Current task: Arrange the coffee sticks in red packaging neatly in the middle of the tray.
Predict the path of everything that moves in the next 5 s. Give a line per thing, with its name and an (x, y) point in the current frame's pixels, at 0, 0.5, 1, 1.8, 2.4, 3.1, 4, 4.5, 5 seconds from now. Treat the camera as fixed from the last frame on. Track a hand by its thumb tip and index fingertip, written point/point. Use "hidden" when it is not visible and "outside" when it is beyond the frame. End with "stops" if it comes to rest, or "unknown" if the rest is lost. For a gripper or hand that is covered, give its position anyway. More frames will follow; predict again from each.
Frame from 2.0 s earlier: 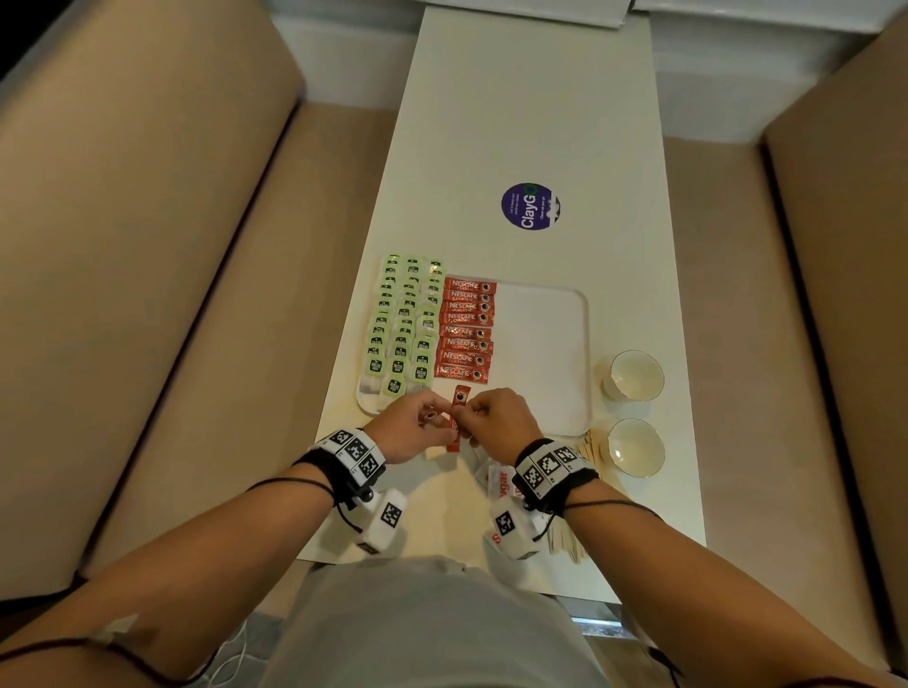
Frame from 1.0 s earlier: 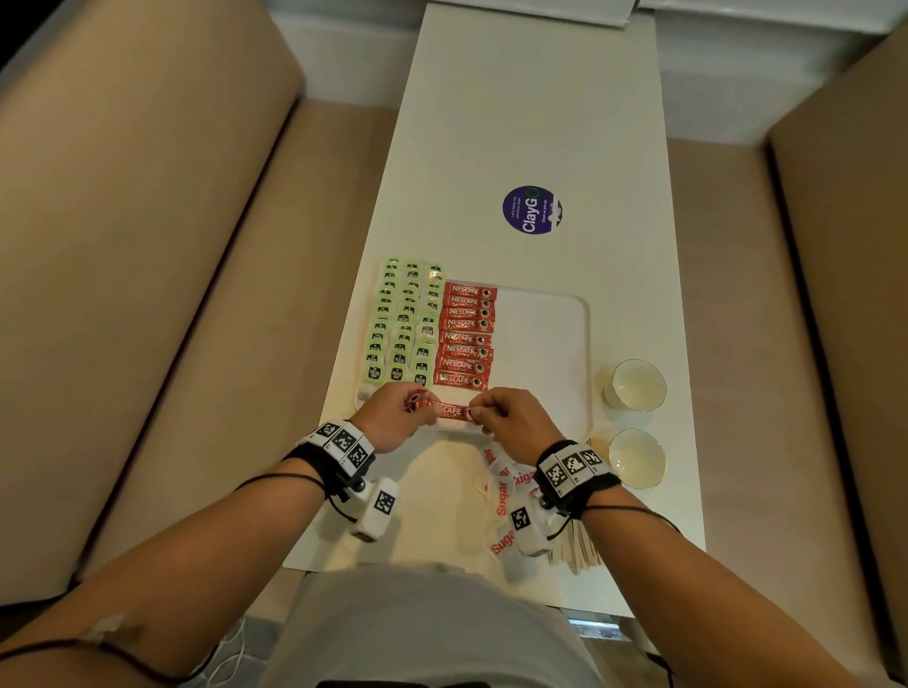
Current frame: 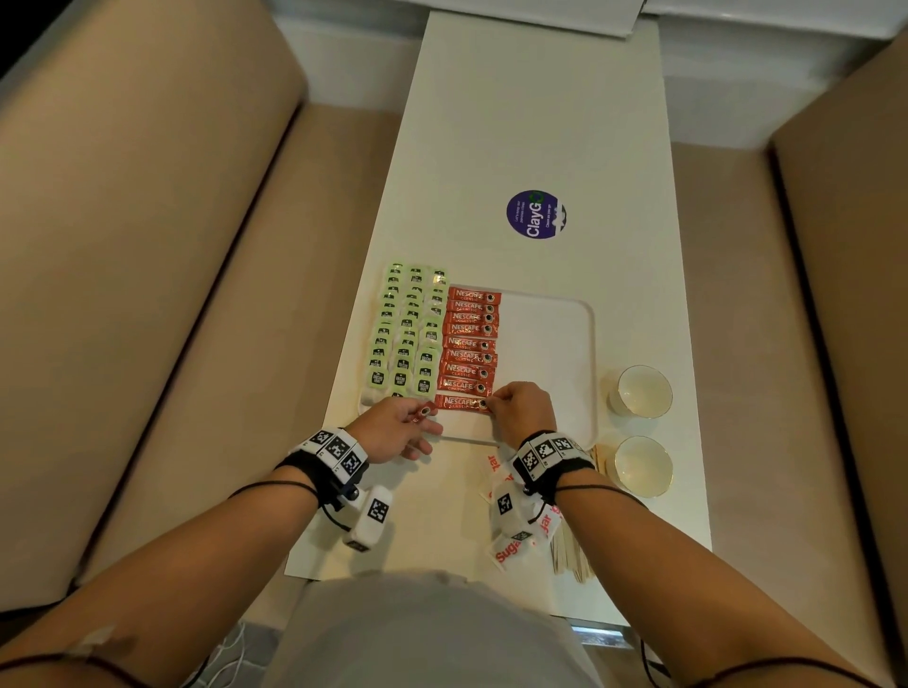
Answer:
red Nescafe coffee stick: (421, 413) (427, 413) (440, 417) (460, 417) stops
left hand: (427, 430)/(440, 415) (430, 431)/(434, 430) (439, 425)/(434, 441) (430, 410)/(429, 411) (437, 420)/(440, 423) (441, 417)/(445, 408) (455, 413)/(455, 396) (463, 409)/(461, 379) (466, 403)/(457, 360)
right hand: (489, 396)/(489, 407) (488, 393)/(489, 406) (480, 395)/(484, 408) (484, 414)/(490, 424) (476, 419)/(490, 429) (472, 419)/(468, 406) (482, 395)/(475, 392) (479, 383)/(474, 375) (482, 372)/(479, 360)

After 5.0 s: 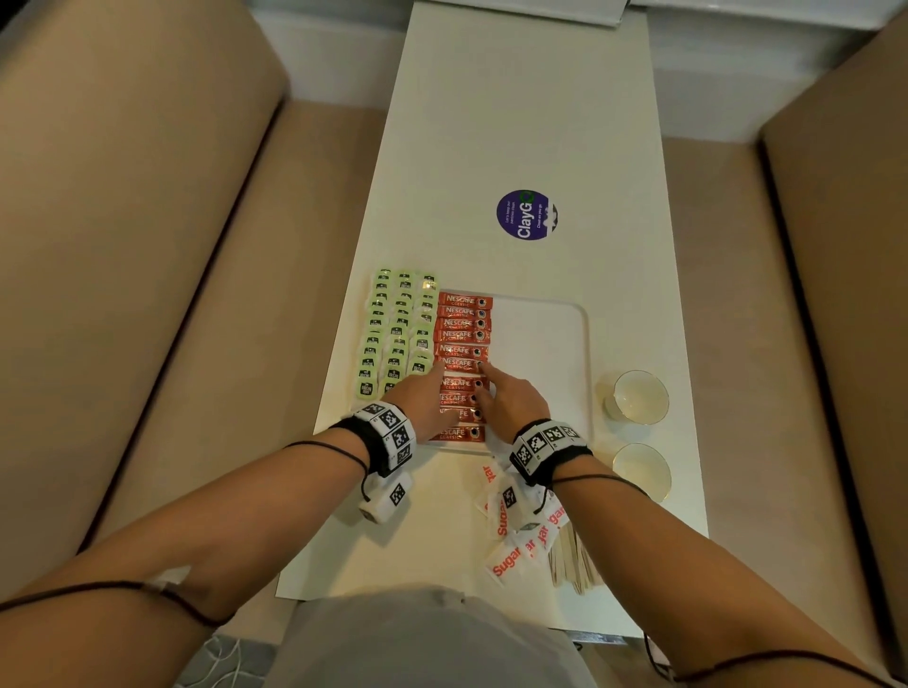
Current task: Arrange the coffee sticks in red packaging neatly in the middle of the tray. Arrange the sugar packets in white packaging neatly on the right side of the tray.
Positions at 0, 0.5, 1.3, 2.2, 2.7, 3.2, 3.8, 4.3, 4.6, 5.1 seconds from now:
white sugar packet: hidden hidden hidden (522, 482) (522, 482) (510, 493) (499, 459) (455, 422) (439, 409) (451, 412)
white sugar packet: hidden hidden hidden (494, 480) (494, 480) (485, 508) (465, 487) (433, 437) (417, 428) (415, 412)
left hand: (459, 413)/(449, 368) (463, 402)/(453, 355) (473, 378)/(449, 334) (480, 442)/(474, 434) (501, 512)/(505, 466) (482, 504)/(473, 497) (454, 482)/(444, 483) (416, 418)/(421, 428) (404, 400)/(412, 400) (419, 395)/(431, 400)
right hand: (475, 381)/(471, 368) (475, 370)/(472, 358) (475, 349)/(477, 338) (508, 440)/(512, 419) (523, 503)/(523, 476) (512, 510)/(520, 489) (495, 471)/(499, 468) (441, 431)/(447, 440) (424, 416)/(428, 425) (451, 402)/(446, 401)

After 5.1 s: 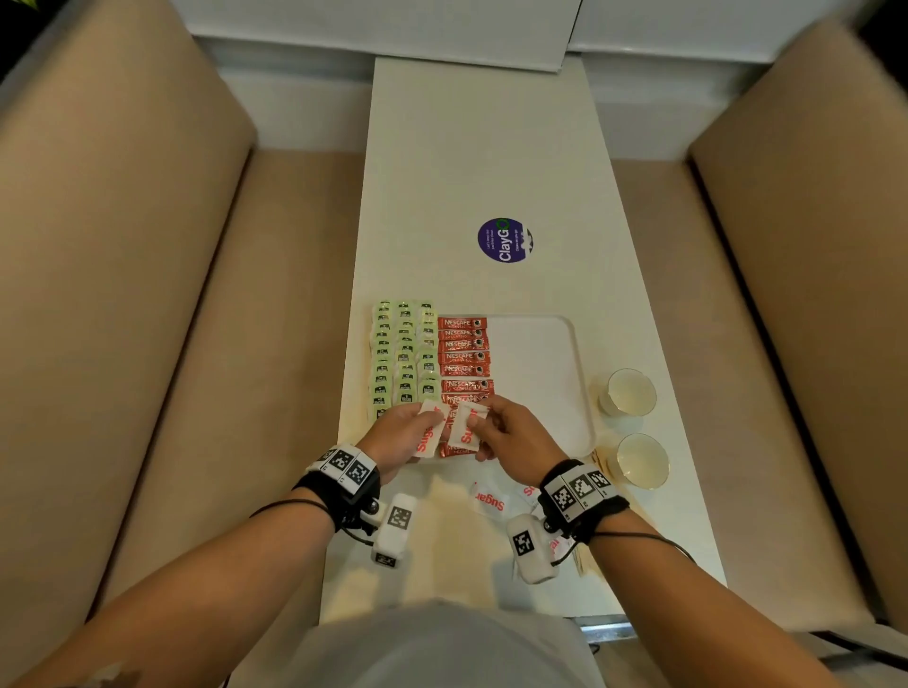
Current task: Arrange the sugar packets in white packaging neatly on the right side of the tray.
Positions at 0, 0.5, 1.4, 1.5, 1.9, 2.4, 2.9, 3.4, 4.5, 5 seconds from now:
white sugar packet: (468, 426) (507, 402) (507, 334) (507, 335) (500, 333) stops
white sugar packet: (430, 431) (479, 392) (470, 342) (470, 343) (471, 344) (478, 353) (490, 344) (520, 334) stops
white sugar packet: hidden hidden (475, 360) (475, 360) (470, 361) (467, 354) (481, 356) (483, 324) (494, 330) (494, 347)
left hand: (439, 413)/(451, 416) (504, 395)/(500, 381) (484, 341)/(484, 341) (481, 340)/(487, 342) (478, 344)/(480, 346) (479, 348)/(482, 347) (489, 341)/(495, 339) (490, 322)/(499, 328) (498, 338)/(499, 321) (514, 368)/(503, 322)
right hand: (471, 416)/(466, 415) (514, 386)/(508, 380) (517, 333)/(519, 351) (516, 334)/(525, 356) (507, 334)/(522, 353) (513, 330)/(517, 355) (500, 343)/(501, 349) (530, 328)/(528, 344) (526, 333)/(532, 348) (515, 341)/(506, 333)

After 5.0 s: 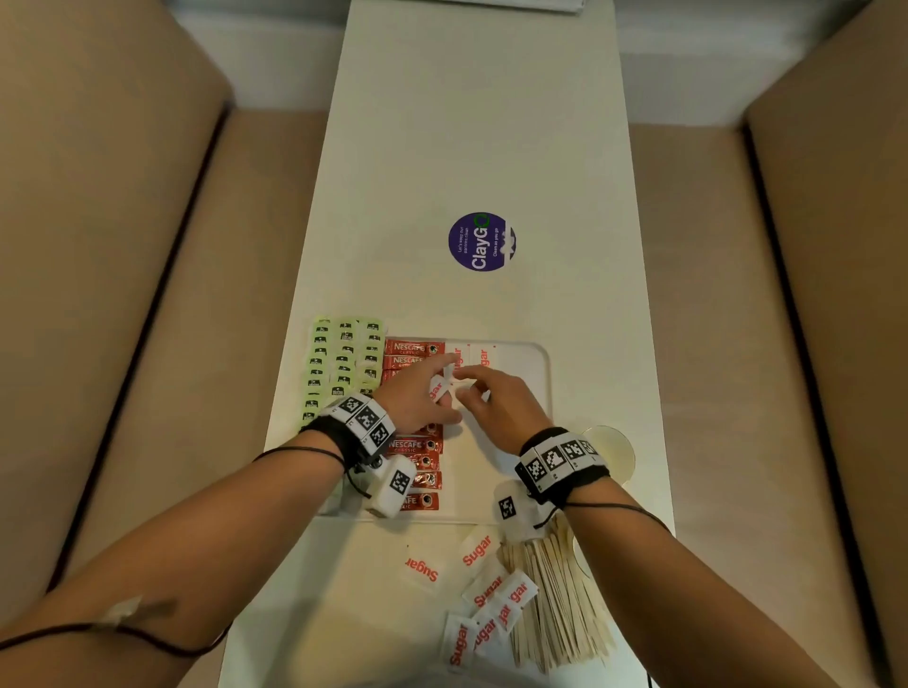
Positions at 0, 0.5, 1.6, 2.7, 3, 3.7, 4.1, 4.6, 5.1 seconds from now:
white sugar packet: (440, 389) (434, 429) (464, 396) (456, 391) stops
white sugar packet: (423, 569) (423, 569) (423, 569) (423, 569) (423, 569) (420, 574) (421, 576) (417, 536) (406, 517)
white sugar packet: (477, 549) (477, 549) (477, 549) (477, 549) (477, 549) (477, 549) (476, 555) (471, 552) (452, 566)
left hand: (460, 418)/(458, 354) (454, 449)/(453, 430) (428, 413)/(436, 404) (417, 497)/(419, 497) (419, 546)/(427, 530) (410, 572)/(415, 556) (411, 576)/(396, 577) (411, 544)/(401, 547) (404, 533)/(407, 543)
right hand: (463, 386)/(457, 372) (454, 421)/(454, 429) (473, 396)/(476, 416) (474, 425)/(473, 433) (469, 516)/(469, 507) (507, 592)/(493, 554) (507, 561)/(504, 573) (484, 554)/(467, 537) (466, 560)/(453, 548)

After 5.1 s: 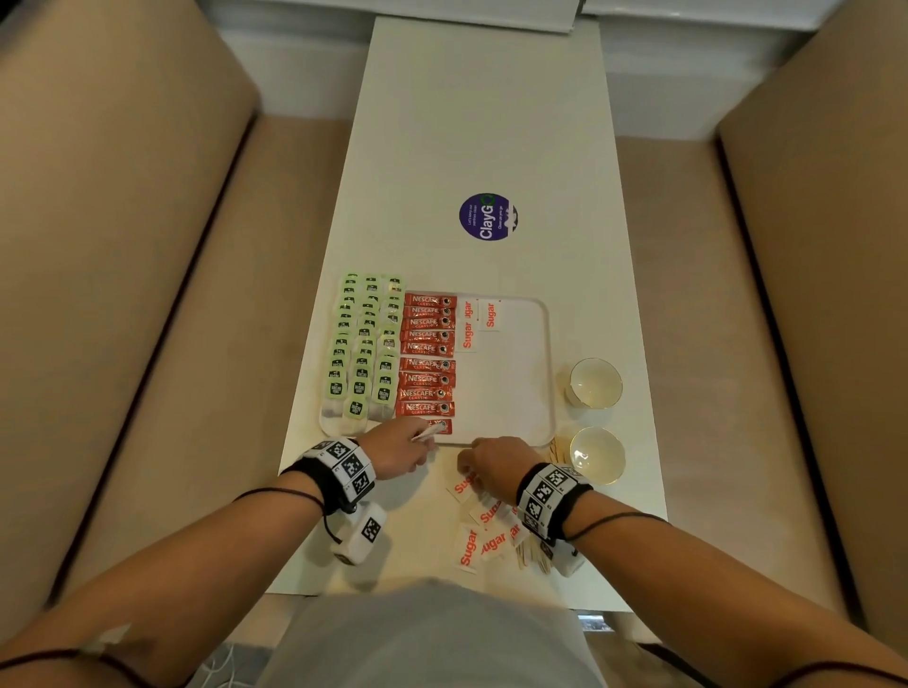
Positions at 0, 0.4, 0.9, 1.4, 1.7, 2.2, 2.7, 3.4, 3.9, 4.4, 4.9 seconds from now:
white sugar packet: (426, 431) (425, 447) (439, 435) (445, 430) (437, 419) (437, 405) (436, 388) (447, 361) (449, 329) (458, 325) (463, 329)
white sugar packet: (464, 482) (464, 490) (459, 459) (467, 439) (470, 423) (468, 421) (464, 400) (473, 379) (493, 334) stops
left hand: (423, 445)/(427, 452) (431, 481)/(423, 465) (448, 475)/(440, 458) (462, 445)/(464, 435) (454, 428)/(458, 428) (461, 415)/(460, 417) (450, 391)/(454, 384) (463, 363)/(470, 363) (458, 337)/(466, 336) (463, 332)/(469, 316) (462, 329)/(471, 327)
right hand: (477, 472)/(465, 466) (476, 485)/(470, 476) (467, 465)/(458, 452) (473, 425)/(474, 426) (474, 422)/(480, 425) (470, 427)/(471, 431) (466, 405)/(469, 412) (475, 373)/(478, 395) (501, 328)/(497, 341) (498, 330)/(501, 342) (499, 329)/(504, 337)

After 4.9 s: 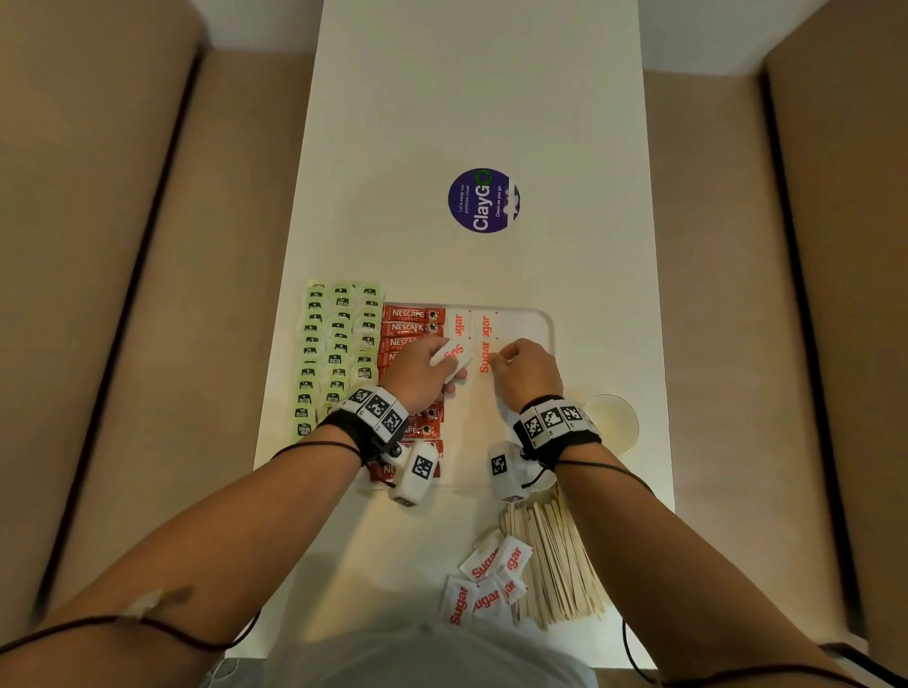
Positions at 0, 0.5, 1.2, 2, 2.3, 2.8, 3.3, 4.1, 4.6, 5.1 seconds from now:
white sugar packet: (451, 356) (458, 365) (446, 404) (450, 423) (467, 393) (458, 388) stops
left hand: (450, 357)/(461, 351) (453, 364)/(457, 363) (432, 400)/(422, 364) (435, 414)/(433, 417) (436, 414)/(436, 411) (428, 433)/(430, 432) (434, 446)/(435, 445) (471, 563)/(482, 528) (482, 570)/(489, 537) (461, 565)/(458, 560)
right hand: (495, 350)/(501, 358) (473, 359)/(469, 366) (457, 407)/(451, 400) (454, 427)/(463, 441) (475, 392)/(476, 410) (465, 385)/(472, 406) (458, 393)/(476, 410) (504, 572)/(514, 529) (507, 579)/(517, 539) (503, 561)/(512, 542)

